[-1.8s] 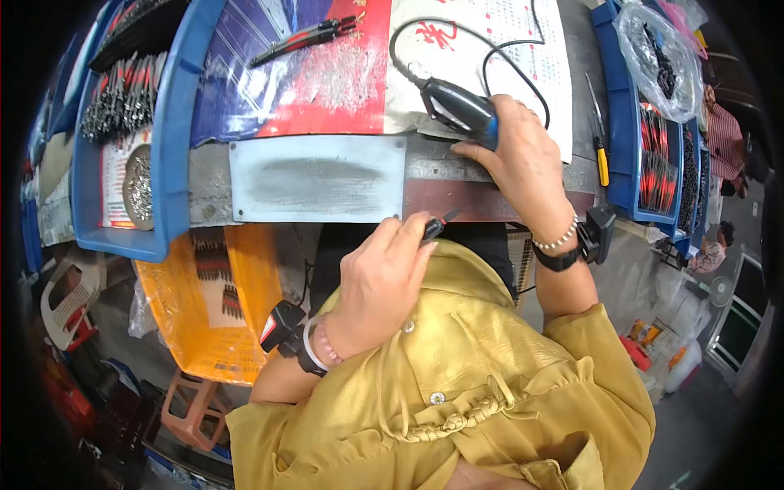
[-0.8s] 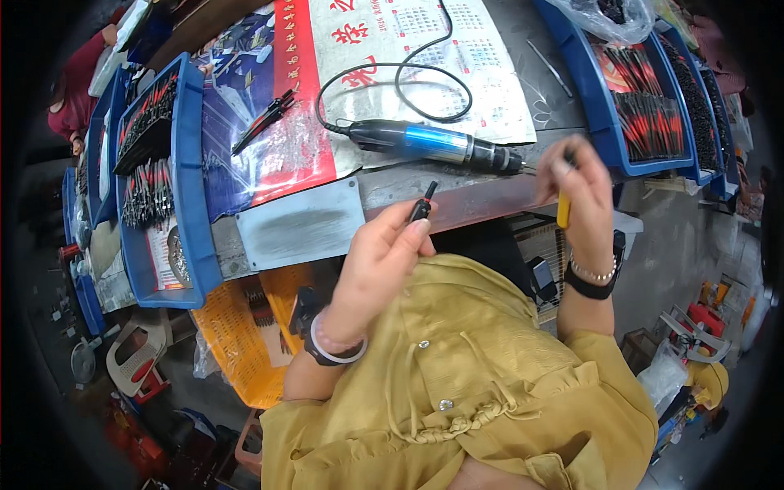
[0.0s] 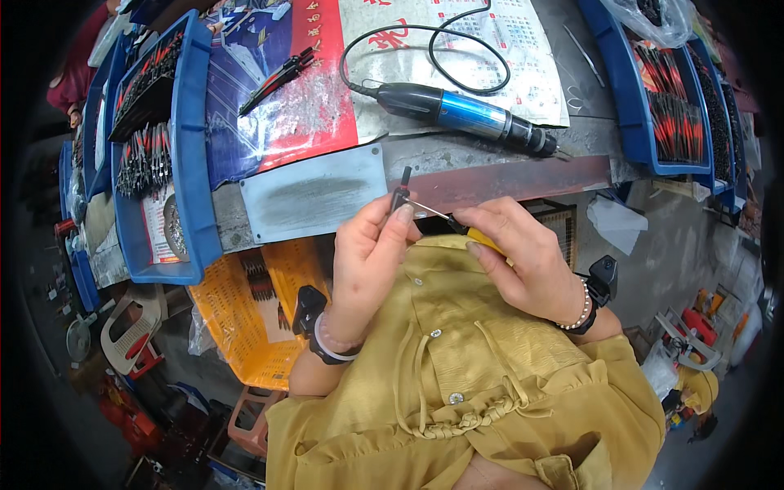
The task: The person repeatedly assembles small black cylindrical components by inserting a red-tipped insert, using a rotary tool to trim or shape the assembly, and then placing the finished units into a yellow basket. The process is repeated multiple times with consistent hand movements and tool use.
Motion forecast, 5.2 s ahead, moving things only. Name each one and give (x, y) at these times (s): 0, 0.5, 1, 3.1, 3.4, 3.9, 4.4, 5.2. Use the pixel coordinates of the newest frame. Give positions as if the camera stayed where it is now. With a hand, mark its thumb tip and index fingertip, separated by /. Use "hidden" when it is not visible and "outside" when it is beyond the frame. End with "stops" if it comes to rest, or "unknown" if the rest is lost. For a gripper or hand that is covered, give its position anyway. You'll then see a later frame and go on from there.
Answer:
yellow-handled screwdriver: (463, 229) (454, 233) (436, 222) (506, 196) (574, 96) (572, 104) stops
black and red drawing compass: (399, 202) (394, 208) (394, 207) (392, 211) (419, 219) (417, 241) (406, 253) (407, 254)
left hand: (407, 211)/(418, 198) (395, 222)/(386, 198) (396, 221)/(387, 198) (398, 224)/(407, 206) (414, 221)/(424, 212) (410, 254)/(422, 245) (401, 267)/(408, 261) (400, 270)/(405, 266)
right hand: (482, 246)/(466, 211) (449, 245)/(437, 215) (451, 235)/(437, 223) (509, 199)/(500, 177) (572, 120)/(577, 103) (406, 281)/(435, 290) (398, 288)/(414, 301) (396, 291)/(416, 304)

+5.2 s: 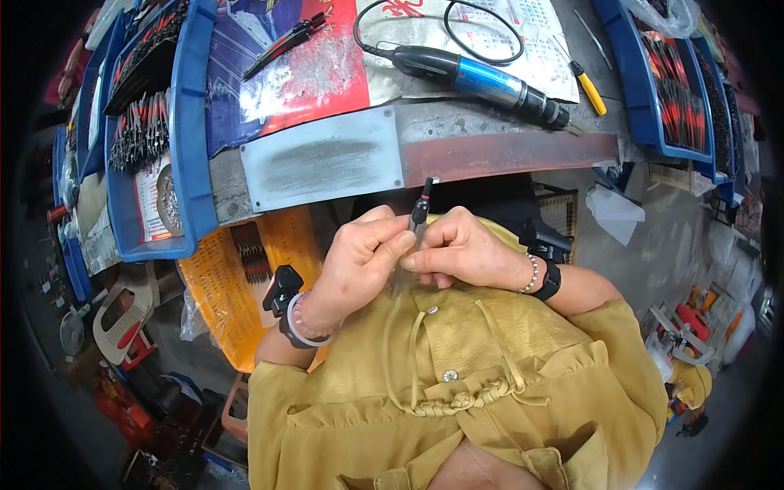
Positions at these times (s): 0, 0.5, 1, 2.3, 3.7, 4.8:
yellow-handled screwdriver: (583, 81) (583, 81) (583, 81) (583, 81) (473, 210) (467, 206)
black and red drawing compass: (418, 222) (413, 217) (415, 219) (402, 224) (406, 184) (410, 190)
left hand: (410, 238)/(416, 234) (410, 225)/(415, 215) (402, 231)/(410, 217) (391, 216)/(421, 208) (411, 190)/(430, 193) (414, 197)/(407, 183)
right hand: (406, 261)/(427, 276) (404, 244)/(419, 258) (400, 252)/(408, 265) (395, 252)/(405, 266) (488, 228)/(472, 194) (481, 210)/(467, 203)

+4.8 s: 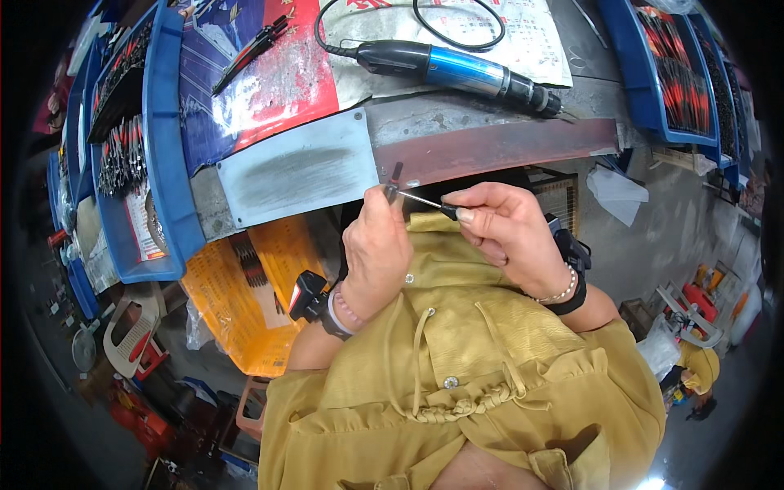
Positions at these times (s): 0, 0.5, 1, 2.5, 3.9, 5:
yellow-handled screwdriver: (450, 211) (429, 204) (443, 211) (598, 48) stops
black and red drawing compass: (391, 194) (377, 189) (383, 193) (414, 196) (414, 239) (359, 229)
left hand: (396, 201)/(387, 186) (387, 199)/(400, 199) (393, 203)/(390, 190) (417, 202)/(430, 186) (406, 253)/(412, 244) (353, 234)/(372, 219)
right hand: (465, 213)/(451, 205) (462, 230)/(436, 200) (457, 228)/(439, 197) (446, 234)/(453, 224) (405, 280)/(428, 290) (414, 213)/(410, 216)

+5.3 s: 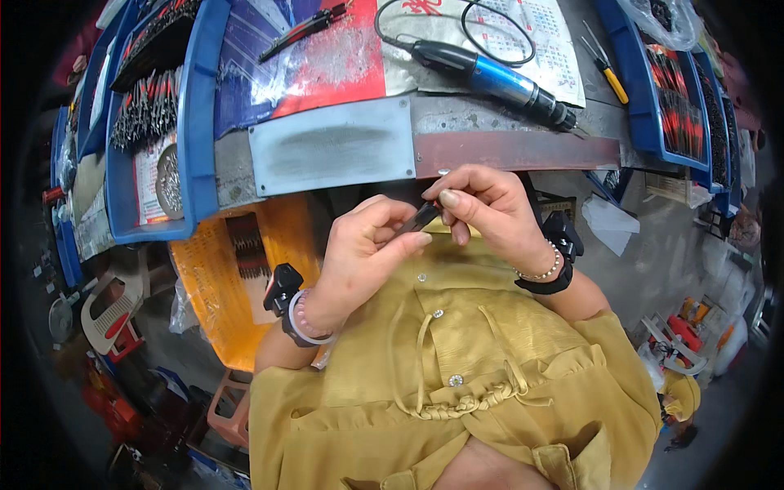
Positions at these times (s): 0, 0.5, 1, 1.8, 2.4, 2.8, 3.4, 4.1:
black and red drawing compass: (421, 218) (445, 234) (497, 185) (505, 193) (518, 196) (529, 196) (519, 194) (480, 206)
left hand: (423, 234)/(423, 223) (440, 199)/(467, 229) (481, 150)/(511, 184) (501, 162)/(522, 190) (512, 169)/(529, 200) (521, 164)/(537, 202) (512, 165)/(531, 196) (481, 172)/(504, 203)
right hand: (446, 197)/(431, 200) (478, 183)/(461, 196) (523, 129)/(509, 148) (534, 139)/(519, 158) (545, 157)/(534, 171) (560, 158)/(545, 173) (551, 152)/(536, 168) (507, 152)/(492, 170)

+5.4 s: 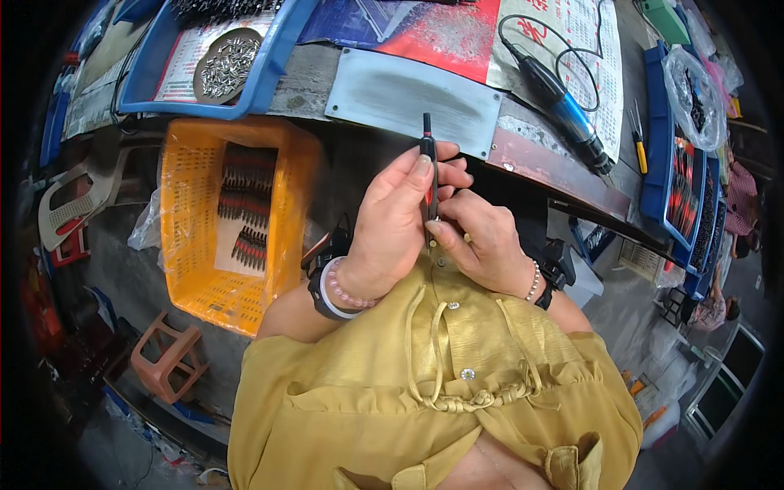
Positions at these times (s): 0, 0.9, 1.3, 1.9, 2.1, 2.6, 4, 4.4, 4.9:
black and red drawing compass: (430, 181) (423, 197) (356, 204) (241, 233) (249, 233) (251, 233) hidden hidden hidden
left hand: (424, 161)/(449, 147) (400, 170)/(435, 161) (333, 182)/(362, 163) (239, 240)/(236, 237) (246, 241)/(243, 237) (246, 238)/(244, 234) (294, 180)/(306, 171) outside (431, 11)/(431, 2)
right hand: (431, 230)/(441, 213) (432, 228)/(440, 237) (464, 185)/(460, 182) (522, 128)/(526, 134) (532, 130)/(535, 137) (536, 129)/(539, 137) (528, 149)/(530, 144) (585, 166)/(591, 159) (567, 139)/(585, 117)

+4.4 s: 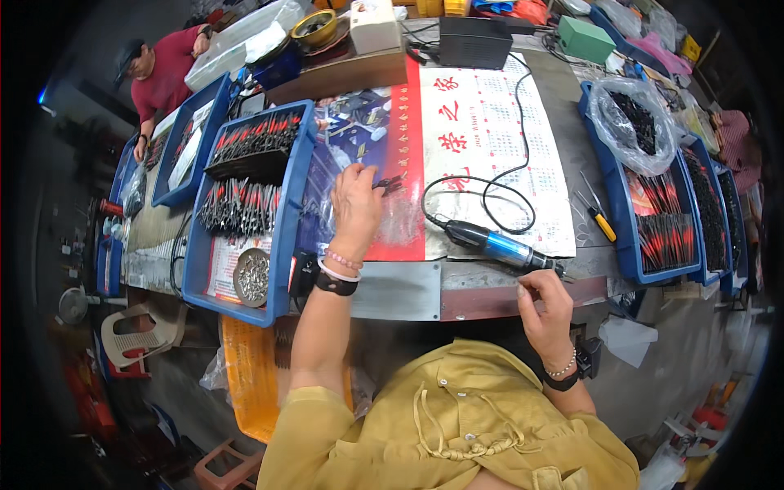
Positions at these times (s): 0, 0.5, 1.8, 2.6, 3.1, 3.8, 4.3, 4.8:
blue and black electric screwdriver: (503, 249) (499, 246) (533, 314) (493, 293) (496, 328) (494, 286) (488, 293) (511, 290)
black and red drawing compass: (383, 186) (379, 194) (457, 338) (461, 337) (463, 328) stops
left hand: (378, 189)/(373, 171) (376, 202)/(373, 196) (450, 317)/(472, 329) (452, 315)/(470, 330) (453, 318)/(471, 331) (458, 320)/(477, 331) (460, 323)/(474, 333) (468, 329)/(478, 333)
right hand: (523, 289)/(526, 282) (511, 266)/(519, 240) (502, 346)/(507, 309) (475, 325)/(477, 292) (473, 354)/(476, 320) (471, 318)/(478, 287) (471, 324)/(479, 297) (480, 317)/(492, 292)

